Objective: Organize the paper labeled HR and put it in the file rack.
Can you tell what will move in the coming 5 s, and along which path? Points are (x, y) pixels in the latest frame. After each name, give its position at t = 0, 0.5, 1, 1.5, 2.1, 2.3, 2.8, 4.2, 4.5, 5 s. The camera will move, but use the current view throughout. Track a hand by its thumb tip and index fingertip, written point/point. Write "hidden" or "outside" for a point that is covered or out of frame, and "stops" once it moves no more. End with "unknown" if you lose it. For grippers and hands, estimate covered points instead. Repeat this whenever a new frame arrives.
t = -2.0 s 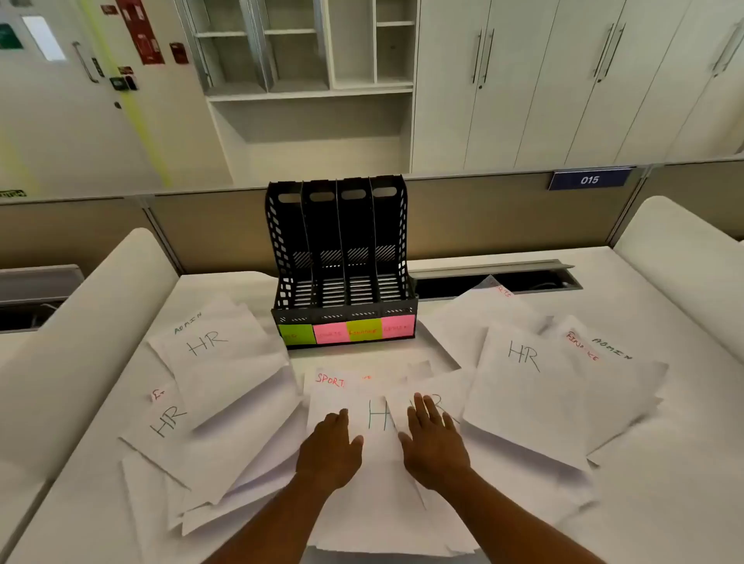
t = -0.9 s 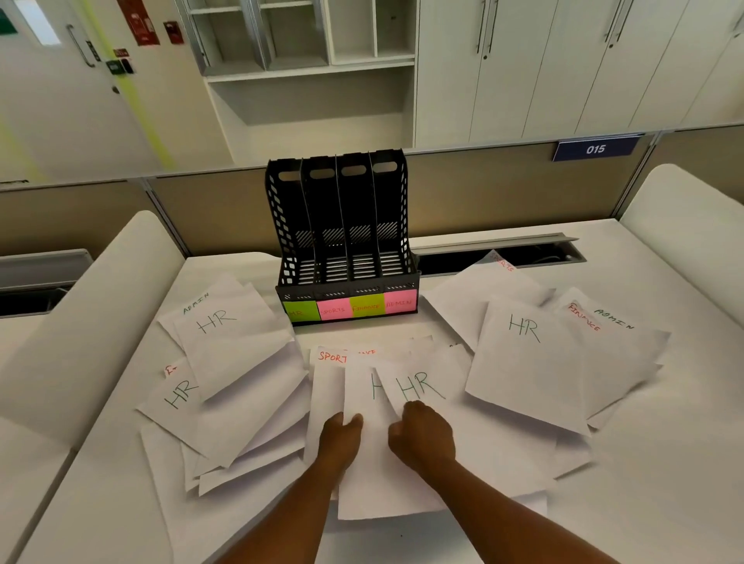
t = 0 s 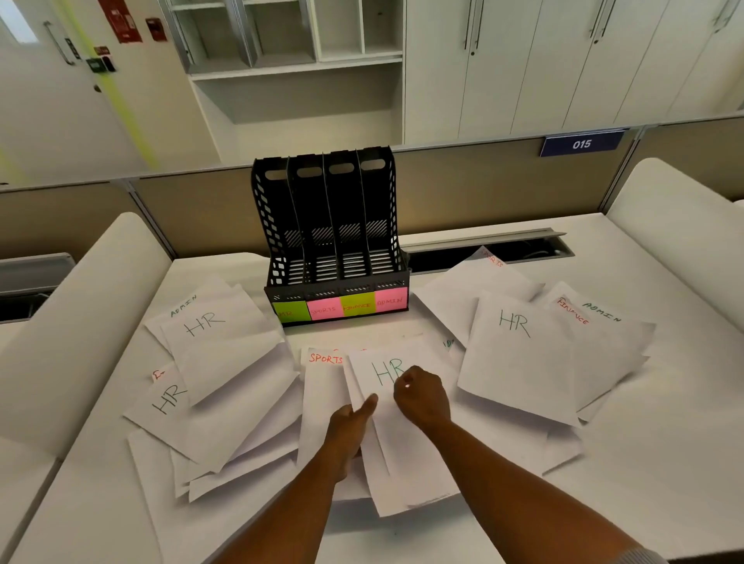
stack of white papers labeled HR: (405, 421) (416, 421) (403, 419) (394, 405) (390, 399) (395, 393) (370, 384) (366, 392) (364, 392) (360, 392)
white sheet labeled HR: (520, 355) (522, 357) (493, 368) (398, 380) (394, 392) (399, 388) (369, 381) (363, 386) (361, 388) hidden
white sheet labeled HR: (220, 341) (220, 341) (220, 341) (220, 341) (220, 341) (220, 341) (220, 341) (227, 341) (248, 357) (357, 385)
left hand: (373, 395)/(364, 402) (374, 411)/(362, 408) (354, 414)/(349, 411) (339, 397)/(340, 409) (344, 404)/(332, 397) (342, 399)/(330, 389) (333, 387)/(326, 377) (236, 371)/(240, 369) (275, 382)/(276, 385) (345, 447)/(345, 466)
right hand: (403, 380)/(401, 382) (471, 392)/(475, 373) (447, 370)/(442, 365) (376, 424)/(378, 412) (414, 380)/(430, 369) (425, 373)/(448, 367) (404, 379)/(409, 368) (403, 379)/(402, 374) (401, 380)/(398, 375) (397, 361)/(400, 382)

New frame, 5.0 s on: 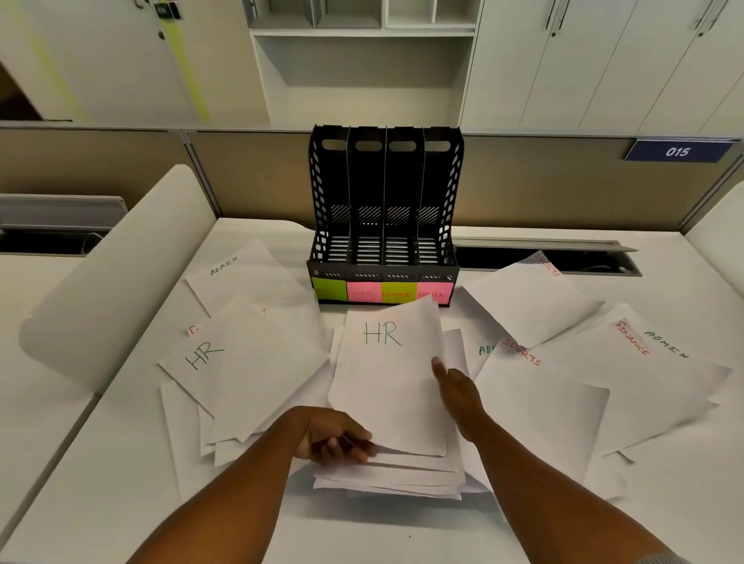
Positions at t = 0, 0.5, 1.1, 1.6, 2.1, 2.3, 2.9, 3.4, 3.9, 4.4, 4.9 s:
stack of white papers labeled HR: (393, 386) (392, 386) (398, 386) (391, 382) (398, 376) (395, 366) (397, 317) (409, 312) (407, 307) (405, 317) (405, 319)
white sheet labeled HR: (244, 366) (244, 366) (247, 368) (382, 376) (395, 378) (393, 366) hidden hidden hidden hidden hidden
left hand: (371, 440)/(368, 459) (334, 359)/(313, 385) (297, 377)/(297, 371) (391, 416)/(393, 411) (382, 370)/(366, 357) (367, 359)/(326, 333) (369, 305)/(351, 291) (388, 295)/(367, 275) (382, 283)/(363, 269) (364, 264)/(368, 262) (338, 244)/(356, 264)
right hand: (435, 361)/(435, 382) (438, 395)/(445, 389) (450, 398)/(448, 390) (450, 396)/(444, 390) (444, 383)/(453, 372) (445, 372)/(449, 360) (435, 333)/(437, 316) (434, 319)/(450, 299) (440, 303)/(447, 296) (438, 304)/(447, 298) (430, 315)/(441, 307)

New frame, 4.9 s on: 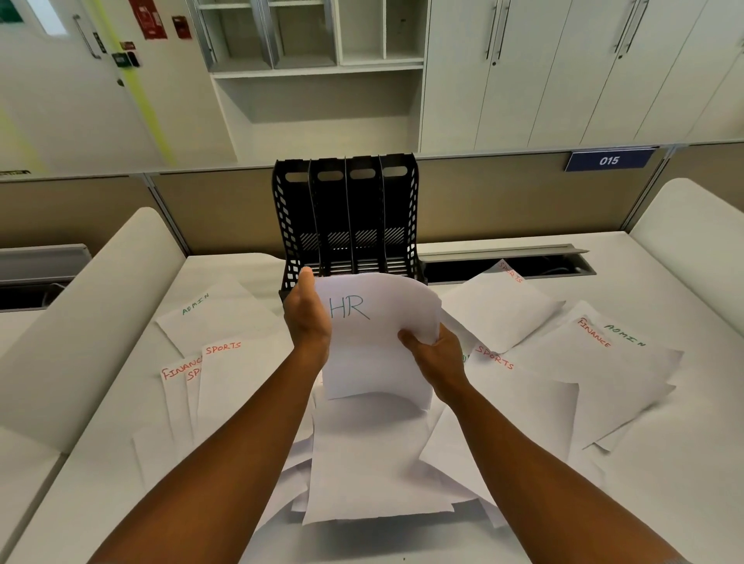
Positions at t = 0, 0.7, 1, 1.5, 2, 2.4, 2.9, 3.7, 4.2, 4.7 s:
stack of white papers labeled HR: (377, 337) (383, 341) (380, 330) (383, 335) (374, 322) (341, 307) (329, 221) (299, 206) (299, 230) (292, 240)
left hand: (305, 272)/(325, 289) (358, 340)/(347, 318) (362, 327)/(348, 312) (361, 348)/(352, 340) (336, 319)/(328, 317) (306, 298)/(296, 295) (317, 343)/(296, 331) (328, 378)/(297, 341) (329, 381)/(297, 343) (326, 374)/(299, 345)
right hand: (401, 331)/(411, 322) (412, 335)/(419, 328) (409, 326)/(414, 317) (414, 344)/(416, 330) (417, 322)/(418, 325) (383, 299)/(384, 300) (359, 233)/(359, 245) (320, 241)/(317, 243) (312, 267)/(312, 266) (324, 270)/(322, 270)

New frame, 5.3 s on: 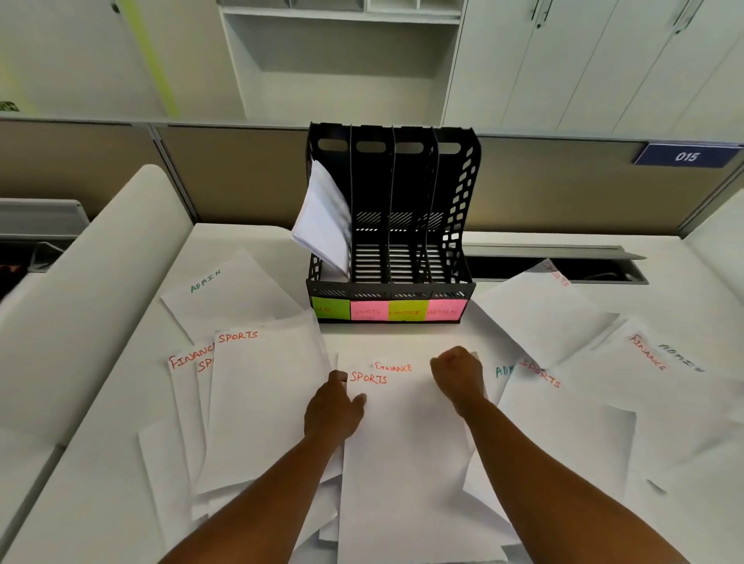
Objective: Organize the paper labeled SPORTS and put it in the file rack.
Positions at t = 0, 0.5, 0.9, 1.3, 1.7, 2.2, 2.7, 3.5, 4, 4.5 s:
stack of white papers labeled SPORTS: (413, 459) (395, 432) (388, 400) (358, 381) (344, 397) (333, 386) (342, 394) (352, 386) (355, 381) (386, 412)
white sheet labeled SPORTS: (265, 401) (265, 401) (263, 394) (263, 399) (259, 409) (247, 397) (270, 402) hidden hidden hidden
left hand: (364, 392)/(345, 376) (329, 368)/(325, 369) (275, 372)/(253, 376) (264, 410)/(198, 414) (209, 398)/(208, 407) (210, 390)/(202, 391) (247, 386)/(243, 384) (276, 367)/(281, 370) (291, 366)/(297, 373) (304, 396)/(298, 396)
right hand: (441, 365)/(440, 375) (425, 376)/(442, 371) (421, 373)/(419, 370) (400, 376)/(401, 370) (384, 386)/(387, 378) (379, 373)/(381, 365) (389, 380)/(390, 373) (394, 369)/(399, 366) (401, 363)/(403, 352) (429, 389)/(426, 383)

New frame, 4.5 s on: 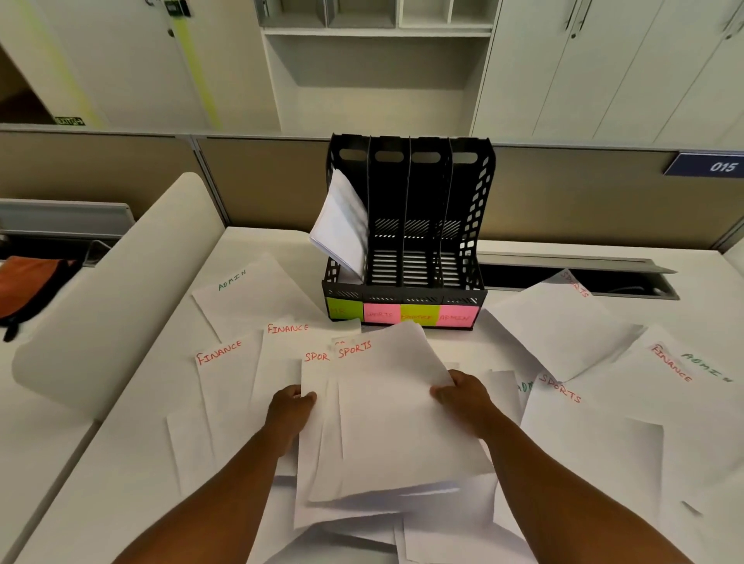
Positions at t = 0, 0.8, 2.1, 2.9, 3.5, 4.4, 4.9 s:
stack of white papers labeled SPORTS: (393, 413) (391, 401) (436, 431) (455, 437) (456, 439) (441, 433) (434, 442)
white sheet labeled SPORTS: (561, 324) (561, 324) (561, 324) (561, 324) (559, 322) (526, 341) (478, 369)
white sheet labeled SPORTS: (587, 459) (587, 459) (567, 459) (476, 429) (474, 424) (461, 425) hidden
left hand: (314, 390)/(309, 391) (356, 367)/(350, 373) (412, 413)/(406, 406) (425, 399)/(411, 397) (422, 402)/(413, 399) (406, 396)/(401, 395) (391, 397)/(387, 396)
right hand: (435, 392)/(432, 386) (433, 373)/(443, 369) (501, 387)/(513, 386) (488, 369)/(494, 354) (538, 365)/(548, 344) (493, 373)/(486, 354) (472, 444)/(451, 412)

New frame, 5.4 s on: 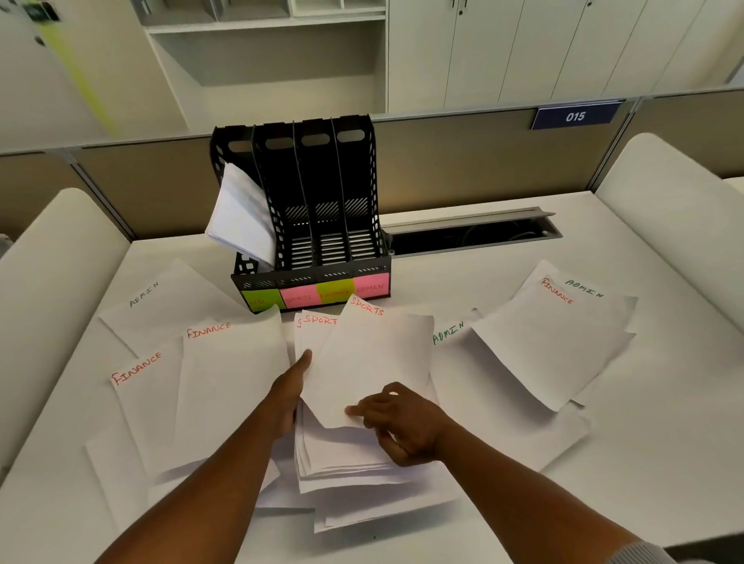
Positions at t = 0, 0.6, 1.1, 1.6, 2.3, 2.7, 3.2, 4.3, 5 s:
stack of white papers labeled SPORTS: (363, 395) (361, 369) (347, 347) (335, 290) (336, 322) (334, 325) (334, 329) (335, 334) (311, 313)
white sheet labeled SPORTS: (370, 361) (365, 358) (349, 342) hidden hidden hidden hidden hidden hidden
left hand: (314, 357)/(321, 372) (309, 369)/(307, 368) (321, 342)/(308, 344) (325, 296)/(304, 286) (319, 293)/(291, 279) (288, 272)/(301, 282) (250, 287)/(277, 293) (328, 352)/(318, 336) (271, 301)/(270, 298)
right hand: (380, 429)/(362, 419) (412, 360)/(434, 353) (384, 336)/(386, 324) (352, 296)/(374, 270) (377, 301)/(382, 298) (376, 310)/(381, 308) (373, 316)/(376, 303) (384, 350)/(378, 332) (344, 293)/(352, 303)

